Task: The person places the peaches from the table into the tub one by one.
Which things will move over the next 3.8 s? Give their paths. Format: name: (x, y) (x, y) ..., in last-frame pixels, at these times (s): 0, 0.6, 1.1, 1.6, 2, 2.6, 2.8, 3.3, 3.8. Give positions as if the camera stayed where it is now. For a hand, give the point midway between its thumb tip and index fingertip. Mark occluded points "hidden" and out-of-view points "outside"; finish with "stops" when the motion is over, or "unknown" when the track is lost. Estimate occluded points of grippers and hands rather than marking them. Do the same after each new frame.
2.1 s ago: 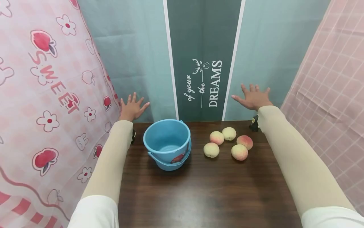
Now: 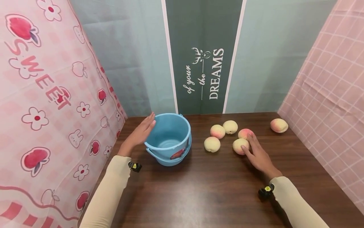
blue plastic bucket: (168, 139) (172, 136) (175, 133) (175, 131) stops
yellow-pink peach: (241, 146) (241, 146) (241, 146) (239, 143) (237, 142) (235, 142) (235, 143) (235, 143) (235, 135)
left hand: (157, 118) (160, 117) (163, 113) (163, 112) stops

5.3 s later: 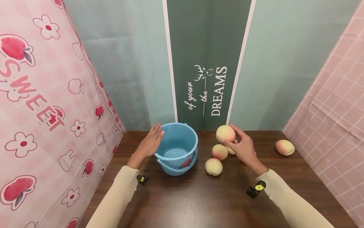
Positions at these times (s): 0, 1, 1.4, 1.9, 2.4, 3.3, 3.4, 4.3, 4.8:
yellow-pink peach: (226, 134) (205, 132) (200, 133) (194, 134) (190, 135) (185, 137) (185, 137) (167, 153) (167, 153)
right hand: (232, 133) (209, 131) (204, 132) (197, 133) (193, 134) (187, 136) stops

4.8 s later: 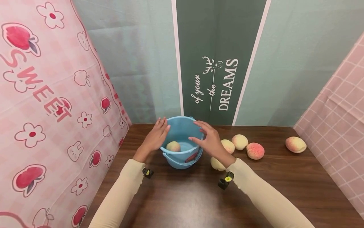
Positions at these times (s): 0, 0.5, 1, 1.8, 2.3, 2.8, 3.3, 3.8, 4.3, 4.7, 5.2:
right hand: (195, 131) (199, 133) (205, 136) (214, 142) (218, 147) (223, 154) (224, 158) (224, 160) stops

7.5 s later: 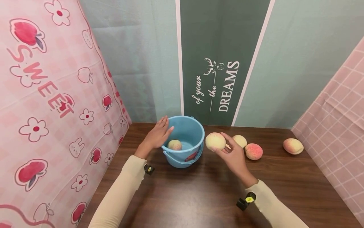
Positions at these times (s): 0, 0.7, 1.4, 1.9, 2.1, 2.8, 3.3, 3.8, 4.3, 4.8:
pale yellow peach: (216, 142) (211, 140) (205, 137) (202, 137) (201, 136) (196, 134) (194, 135) stops
right hand: (221, 141) (218, 139) (211, 136) (208, 136) (206, 135) (201, 133) (199, 134) (199, 134) (197, 134) (195, 135)

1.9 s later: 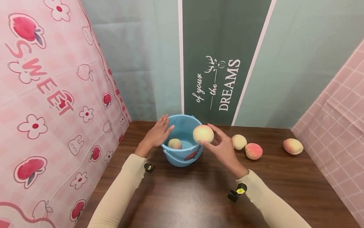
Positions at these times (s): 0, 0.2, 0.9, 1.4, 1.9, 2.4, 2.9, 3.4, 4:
pale yellow peach: (203, 135) (202, 134) (197, 133) (195, 133) (194, 133) (194, 133) (192, 134) (188, 147) (188, 147)
right hand: (209, 134) (207, 133) (202, 132) (199, 132) (200, 132) (198, 133) (196, 133) (195, 135) (199, 135)

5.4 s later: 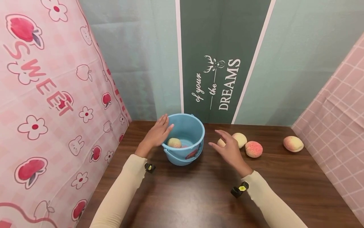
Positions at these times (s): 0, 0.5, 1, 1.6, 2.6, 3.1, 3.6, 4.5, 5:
right hand: (216, 138) (220, 140) (225, 141) (228, 144) (228, 146) (227, 145) (226, 145) (226, 146) (225, 141)

